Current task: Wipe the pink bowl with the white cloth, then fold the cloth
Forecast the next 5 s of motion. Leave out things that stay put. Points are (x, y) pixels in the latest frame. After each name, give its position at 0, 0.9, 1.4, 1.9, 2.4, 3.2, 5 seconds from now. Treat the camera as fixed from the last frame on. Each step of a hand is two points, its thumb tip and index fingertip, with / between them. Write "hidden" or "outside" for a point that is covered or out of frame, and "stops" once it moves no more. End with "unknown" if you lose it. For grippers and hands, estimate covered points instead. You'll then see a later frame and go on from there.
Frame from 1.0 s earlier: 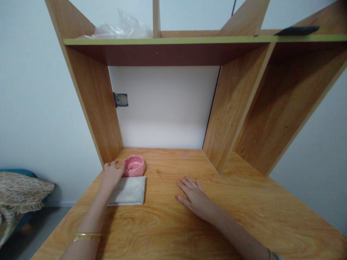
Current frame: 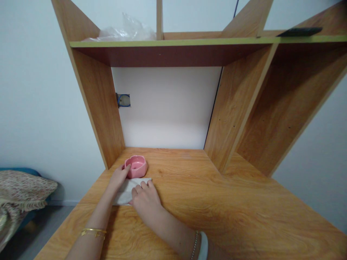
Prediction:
pink faceted bowl: (137, 166) (137, 167) (165, 173) (171, 186) (173, 188) (164, 183) (174, 174)
white cloth: (128, 191) (195, 176) (195, 175) (196, 173) (201, 168) (179, 180) (187, 189)
right hand: (131, 199)/(134, 194) (206, 173)/(205, 176) (206, 173)/(204, 171) (207, 168)/(206, 169) (216, 163)/(213, 161) (179, 178)/(184, 169) (180, 180)/(182, 167)

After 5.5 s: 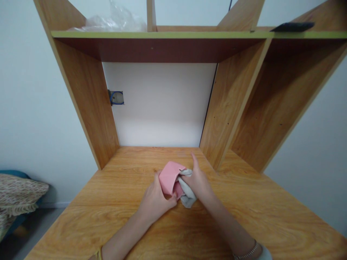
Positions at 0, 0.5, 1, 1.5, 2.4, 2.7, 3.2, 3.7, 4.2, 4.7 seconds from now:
pink faceted bowl: (171, 178) (168, 186) (168, 171) (169, 177) (167, 173) (167, 173) (169, 181) (167, 184) (168, 171) (170, 178)
left hand: (174, 194)/(166, 172) (166, 187)/(160, 166) (172, 184)/(160, 167) (172, 189)/(162, 168) (168, 180)/(156, 162) (172, 184)/(158, 165) (167, 189)/(162, 166) (166, 184)/(161, 164) (175, 187)/(163, 165) (172, 191)/(163, 167)
right hand: (180, 173)/(191, 155) (180, 181)/(181, 158) (178, 173)/(186, 160) (179, 175)/(190, 156) (181, 175)/(186, 160) (177, 175)/(183, 162) (179, 178)/(185, 158) (181, 180)/(181, 158) (181, 173)/(188, 157) (182, 176)/(189, 157)

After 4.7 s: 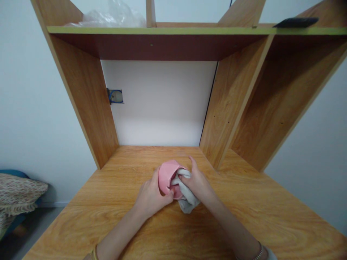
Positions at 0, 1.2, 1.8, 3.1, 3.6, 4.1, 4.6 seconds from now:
pink faceted bowl: (170, 178) (170, 177) (167, 184) (167, 186) (169, 171) (169, 180) (169, 189)
white cloth: (187, 194) (186, 194) (184, 197) (185, 200) (183, 194) (185, 199) (186, 203)
left hand: (172, 190)/(163, 166) (173, 190)/(163, 166) (166, 184)/(160, 165) (164, 191)/(161, 166) (169, 183)/(155, 161) (171, 190)/(162, 169) (167, 193)/(165, 172)
right hand: (182, 176)/(189, 156) (180, 174)/(190, 156) (182, 180)/(183, 157) (181, 182)/(182, 159) (182, 175)/(186, 161) (179, 179)/(186, 160) (180, 184)/(181, 160)

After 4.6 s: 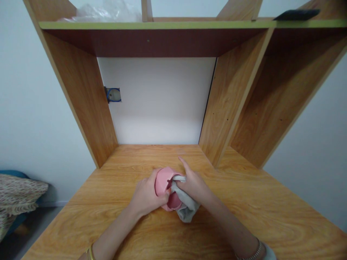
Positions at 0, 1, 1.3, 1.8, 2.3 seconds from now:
pink faceted bowl: (168, 187) (166, 173) stops
left hand: (166, 190)/(164, 170) (170, 183)/(157, 163) (170, 184)/(158, 163) (168, 184)/(158, 164) (167, 184)/(159, 164)

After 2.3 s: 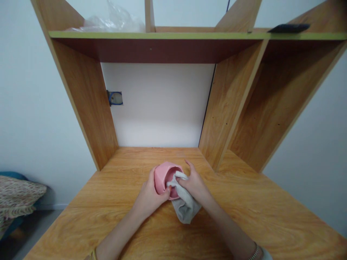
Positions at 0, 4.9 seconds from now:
white cloth: (184, 199) (179, 181)

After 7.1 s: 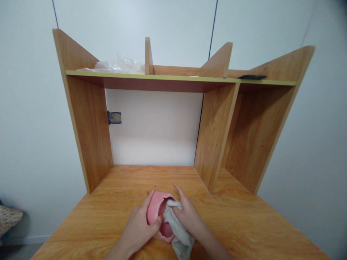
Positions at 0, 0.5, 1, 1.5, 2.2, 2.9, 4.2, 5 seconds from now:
pink faceted bowl: (161, 214) (162, 198) (162, 200) (162, 209) (160, 211) (161, 197) (159, 203) (163, 204)
left hand: (158, 217)/(153, 189) (164, 211)/(152, 190) (163, 212)/(154, 190) (160, 215)/(156, 192) (158, 212)/(153, 189) (163, 210)/(153, 192) (156, 206)/(147, 184) (167, 220)/(158, 193)
right hand: (176, 207)/(174, 184) (177, 200)/(180, 183) (175, 202)/(181, 181) (176, 203)/(179, 180) (176, 204)/(176, 182) (172, 201)/(178, 184) (176, 202)/(178, 183) (178, 198)/(185, 180)

